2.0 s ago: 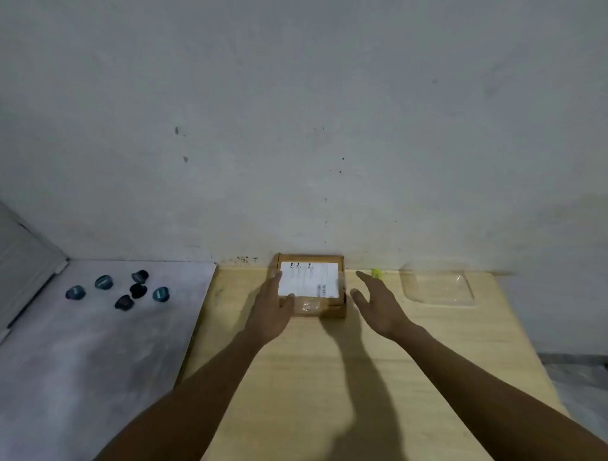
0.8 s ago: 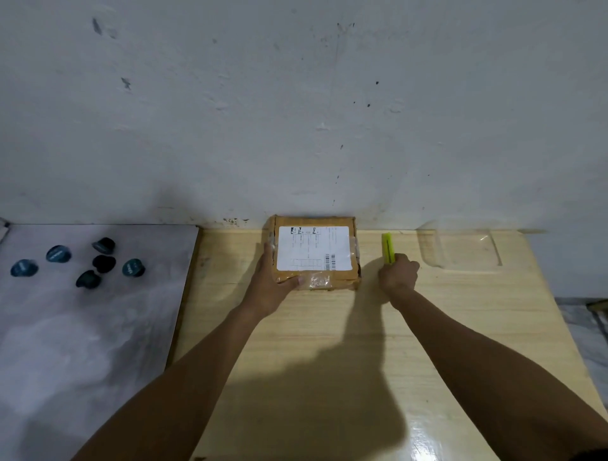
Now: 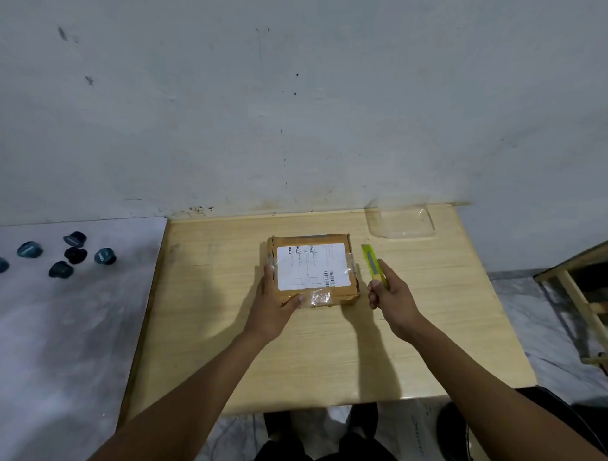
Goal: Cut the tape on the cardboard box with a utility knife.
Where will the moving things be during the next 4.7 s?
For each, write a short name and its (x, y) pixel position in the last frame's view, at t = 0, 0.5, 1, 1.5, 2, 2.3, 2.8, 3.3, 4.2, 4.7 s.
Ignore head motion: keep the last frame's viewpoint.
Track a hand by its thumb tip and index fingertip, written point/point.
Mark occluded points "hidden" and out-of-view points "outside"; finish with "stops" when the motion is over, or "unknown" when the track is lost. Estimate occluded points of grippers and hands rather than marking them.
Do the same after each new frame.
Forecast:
cardboard box with white label: (313, 270) (314, 270) (317, 266) (317, 266) (324, 268) (325, 267) (325, 265) (345, 268) (316, 257) (316, 257)
yellow-green utility knife: (374, 266) (379, 271) (373, 262) (367, 259) (373, 267) (375, 268) (385, 292) (406, 273) (374, 260) (364, 252)
left hand: (302, 295)/(267, 260) (303, 293)/(268, 257) (307, 289)/(274, 254) (309, 296)/(274, 255) (313, 295)/(279, 256) (317, 294)/(279, 257) (321, 294)/(280, 261) (339, 302)/(327, 263) (323, 288)/(304, 248) (322, 290)/(301, 251)
right hand: (376, 284)/(379, 261) (383, 282)/(381, 264) (382, 270)/(375, 252) (377, 271)/(372, 251) (381, 283)/(376, 260) (383, 286)/(377, 259) (393, 303)/(386, 287) (412, 282)/(407, 263) (383, 266)/(376, 254) (375, 257)/(367, 246)

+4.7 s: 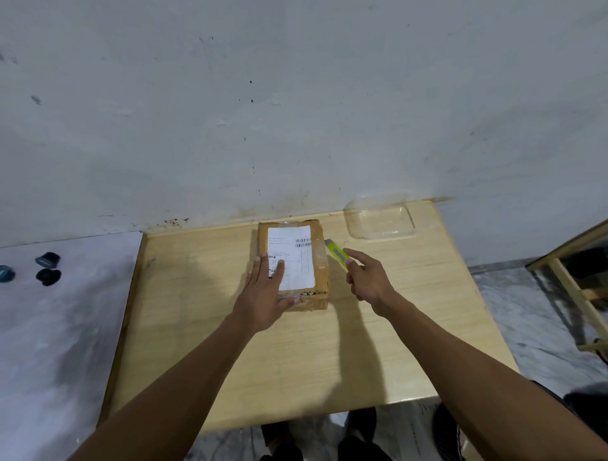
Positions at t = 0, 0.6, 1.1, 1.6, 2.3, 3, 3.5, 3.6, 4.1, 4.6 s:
cardboard box with white label: (293, 263) (293, 264) (292, 264) (293, 264) (293, 262) (303, 262) (301, 256) (303, 255) (312, 260) (311, 259)
yellow-green utility knife: (340, 256) (338, 257) (341, 257) (341, 279) (350, 284) (357, 296) (363, 286) (360, 283) (364, 262) (350, 280)
left hand: (299, 297)/(278, 258) (301, 295)/(281, 259) (298, 296)/(280, 259) (298, 295)/(281, 261) (303, 292)/(280, 260) (303, 305)/(304, 264) (311, 293)/(302, 252) (302, 285)/(292, 248) (323, 288)/(307, 259) (323, 287)/(309, 258)
right hand: (351, 260)/(343, 249) (348, 260)/(342, 250) (349, 261)/(343, 250) (347, 284)/(342, 271) (359, 291)/(352, 277) (362, 301)/(357, 287) (369, 291)/(365, 278) (366, 289)/(363, 275) (369, 269)/(366, 258) (360, 300)/(354, 290)

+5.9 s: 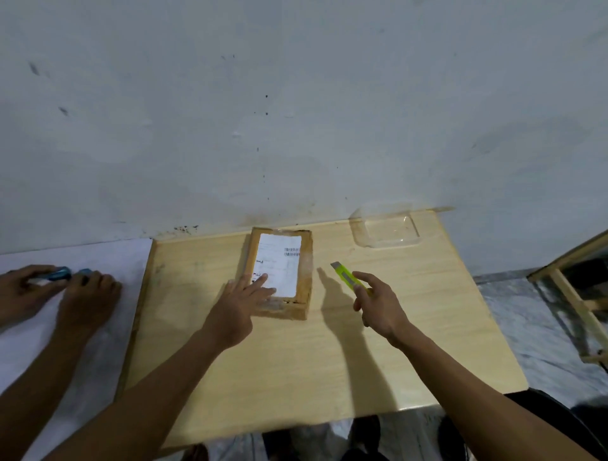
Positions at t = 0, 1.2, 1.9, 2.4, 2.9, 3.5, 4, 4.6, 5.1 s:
cardboard box with white label: (278, 272) (274, 269) (273, 271) (276, 268) (295, 260) (284, 255) stops
yellow-green utility knife: (349, 278) (322, 272) (328, 307) (349, 283) (366, 285) (353, 257) (338, 235) (332, 235) (332, 235)
left hand: (238, 316)/(272, 290) (301, 305)/(275, 269) (301, 306)/(276, 282) (301, 309)/(282, 277) (291, 306)/(296, 269) (266, 293)/(267, 264) (266, 284)/(246, 249) (265, 284)/(240, 252) (266, 284)/(242, 252)
right hand: (358, 283)/(352, 273) (332, 279)/(324, 269) (342, 309)/(332, 301) (355, 291)/(354, 298) (373, 296)/(361, 291) (360, 275)/(353, 264) (342, 245)/(346, 243) (315, 262)/(316, 265) (312, 263)/(315, 249)

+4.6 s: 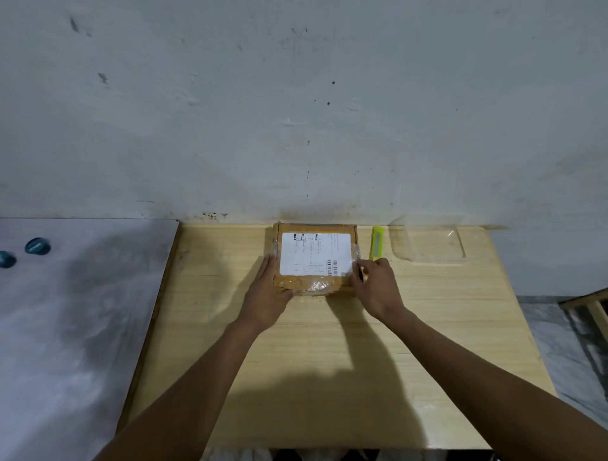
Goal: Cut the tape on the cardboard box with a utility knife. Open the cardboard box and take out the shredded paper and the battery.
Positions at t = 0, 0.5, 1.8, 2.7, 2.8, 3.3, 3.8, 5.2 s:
cardboard box with white label: (316, 259) (317, 260) (327, 276) (334, 268) (335, 268) (326, 269) stops
white shredded paper: hidden hidden (328, 278) (328, 278) (328, 278) (333, 275) (328, 281) (392, 267)
left hand: (295, 289)/(271, 251) (296, 290)/(273, 251) (287, 317)/(280, 281) (298, 304)/(287, 269) (303, 299)/(291, 262) (325, 299)/(326, 245) (317, 303)/(320, 256) (381, 289)/(375, 246)
right hand: (351, 273)/(352, 276) (349, 274)/(352, 258) (372, 218)/(363, 210) (351, 232)/(361, 199) (348, 246)/(357, 214) (339, 296)/(339, 247) (336, 303)/(332, 263) (399, 283)/(390, 247)

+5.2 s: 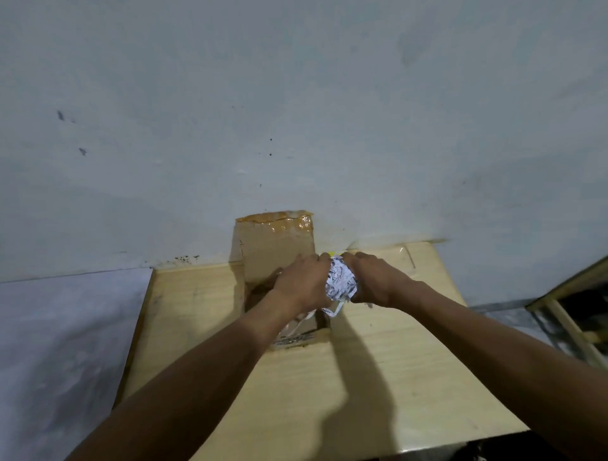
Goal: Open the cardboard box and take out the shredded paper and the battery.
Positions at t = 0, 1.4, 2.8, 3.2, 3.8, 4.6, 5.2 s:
white shredded paper: (339, 280) (423, 350) (419, 336) (415, 336) (421, 338) (419, 333) (415, 334)
left hand: (334, 302)/(325, 265) (408, 353)/(397, 319) (398, 349)/(394, 336) (391, 350)/(386, 334) (382, 356)/(392, 344) (373, 354)/(379, 341) (364, 356)/(371, 340)
right hand: (349, 295)/(338, 265) (435, 358)/(425, 336) (439, 376)/(428, 357) (446, 362)/(437, 343) (423, 398)/(417, 388) (408, 380)/(409, 373) (400, 392)/(409, 381)

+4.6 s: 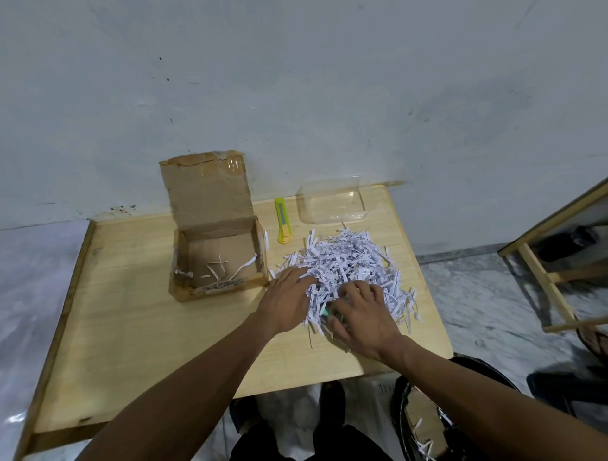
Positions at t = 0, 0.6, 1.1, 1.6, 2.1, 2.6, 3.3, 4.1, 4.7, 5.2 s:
white shredded paper: (348, 274) (346, 275) (347, 275) (344, 275) (339, 286) (346, 286) (340, 282) (340, 284) (339, 287) (340, 290)
green battery pack: (326, 312) (321, 314) (330, 303) (327, 277) (365, 227) (379, 229) stops
left hand: (302, 295)/(314, 283) (297, 297)/(308, 283) (286, 292)/(302, 278) (286, 296)/(303, 284) (289, 293)/(301, 280) (289, 293)/(299, 283) (293, 293)/(307, 282) (306, 293)/(311, 267) (302, 289)/(306, 265) (299, 287)/(305, 263)
right hand: (333, 318)/(338, 312) (326, 329)/(340, 319) (330, 305)/(331, 305) (332, 286)/(327, 286) (366, 235)/(358, 239) (385, 235)/(388, 225) (348, 287)/(344, 284) (358, 311)/(355, 313) (331, 295)/(335, 280) (335, 280)/(335, 278)

